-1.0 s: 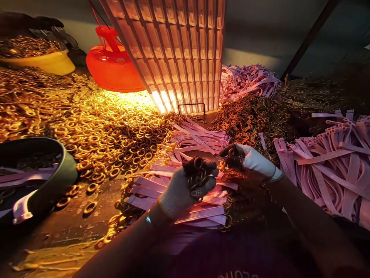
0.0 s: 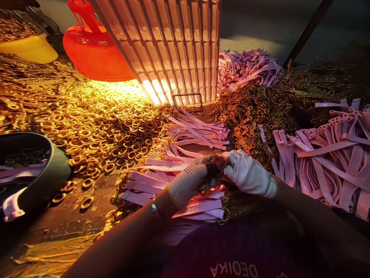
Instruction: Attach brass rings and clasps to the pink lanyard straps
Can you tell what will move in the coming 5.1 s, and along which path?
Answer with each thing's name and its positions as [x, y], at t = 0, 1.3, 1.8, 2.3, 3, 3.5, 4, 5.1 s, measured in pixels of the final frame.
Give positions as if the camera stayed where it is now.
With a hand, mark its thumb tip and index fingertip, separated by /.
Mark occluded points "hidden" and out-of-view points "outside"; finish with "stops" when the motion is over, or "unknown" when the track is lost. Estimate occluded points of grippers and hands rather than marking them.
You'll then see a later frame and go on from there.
handful of brass rings: [209, 178] hidden hidden hidden hidden hidden [181, 177] [207, 183]
bunch of brass clasps: [220, 164] [253, 156] [233, 160] [215, 163] [216, 168] [216, 171] [245, 158] [235, 165]
pink lanyard strap: hidden hidden [217, 145] [186, 143] [194, 148] [193, 152] stops
right hand: [224, 167]/[219, 167] [249, 152]/[242, 151] [235, 167]/[226, 159] [223, 167]/[217, 165] [225, 169]/[218, 166] [216, 173]/[218, 174] [245, 162]/[239, 156] [227, 167]/[224, 150]

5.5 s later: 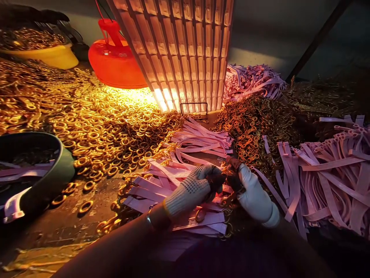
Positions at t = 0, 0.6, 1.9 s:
bunch of brass clasps: [232, 176] [238, 177] [221, 174]
pink lanyard strap: hidden [223, 153] [203, 161]
left hand: [225, 176]/[220, 186] [217, 153]/[216, 158] [217, 176]/[212, 184]
right hand: [229, 181]/[226, 163] [237, 178]/[229, 172] [229, 183]/[222, 177]

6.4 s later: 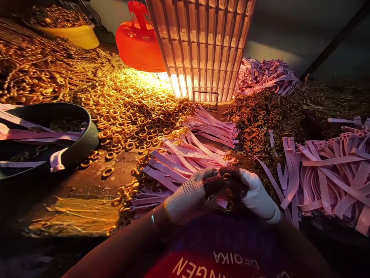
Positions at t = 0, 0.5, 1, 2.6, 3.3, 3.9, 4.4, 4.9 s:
handful of brass rings: [212, 193] hidden hidden hidden hidden hidden hidden [199, 151]
bunch of brass clasps: [231, 181] [232, 183] [231, 183] [242, 157] [224, 157] [221, 158] [234, 155] hidden
pink lanyard strap: hidden hidden hidden [233, 141] [211, 136] [206, 136] [213, 133] hidden
left hand: [228, 178]/[228, 183] [229, 172]/[224, 178] [236, 183]/[233, 185] [227, 141]/[229, 143] [224, 154]/[217, 160] [221, 154]/[220, 161] unknown
right hand: [226, 186]/[218, 173] [231, 183]/[225, 168] [235, 188]/[227, 180] [246, 168]/[237, 155] [230, 160]/[226, 158] [229, 160]/[225, 159] [238, 162]/[238, 159] [314, 113]/[312, 113]

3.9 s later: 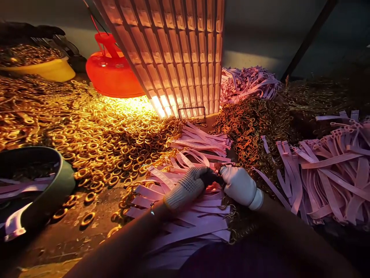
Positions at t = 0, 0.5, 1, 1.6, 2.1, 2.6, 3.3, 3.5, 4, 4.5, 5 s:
handful of brass rings: hidden hidden [193, 174] [200, 185] [205, 186] [203, 183] [196, 181] [196, 185] [191, 179] [197, 189] [199, 188]
bunch of brass clasps: [219, 176] [231, 171] hidden hidden hidden hidden hidden hidden hidden hidden hidden
bunch of brass clasps: hidden hidden hidden [224, 158] [217, 164] [211, 169] [212, 166] [211, 168] [198, 184] [203, 186] [216, 191]
pink lanyard strap: [198, 156] [205, 152] hidden hidden hidden hidden hidden hidden hidden hidden hidden
right hand: [227, 177]/[222, 176] [237, 178]/[236, 174] [304, 111]/[302, 111] [227, 158]/[220, 151] unknown

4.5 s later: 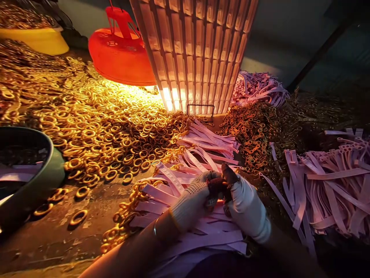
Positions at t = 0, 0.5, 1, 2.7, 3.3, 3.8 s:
bunch of brass clasps: [227, 192] [238, 197] [235, 197] [250, 194] [250, 203] [250, 203]
pink lanyard strap: hidden hidden hidden [234, 159] [208, 156] [205, 155]
left hand: [228, 179]/[221, 186] [228, 176]/[222, 182] [233, 187]/[224, 195] [233, 159]/[232, 161] [230, 173]/[222, 180] [227, 178]/[222, 185]
right hand: [230, 192]/[221, 167] [245, 183]/[233, 163] [233, 199]/[236, 197] [258, 198]/[250, 185] [238, 185]/[231, 182] [236, 180]/[232, 179]

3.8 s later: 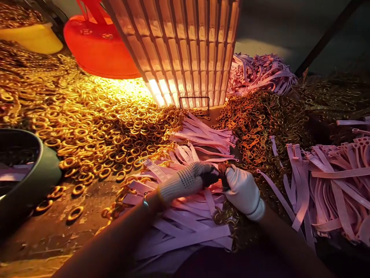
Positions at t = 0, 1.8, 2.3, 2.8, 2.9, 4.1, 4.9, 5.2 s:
handful of brass rings: hidden hidden [197, 171] [199, 178] [199, 177] [208, 177] stops

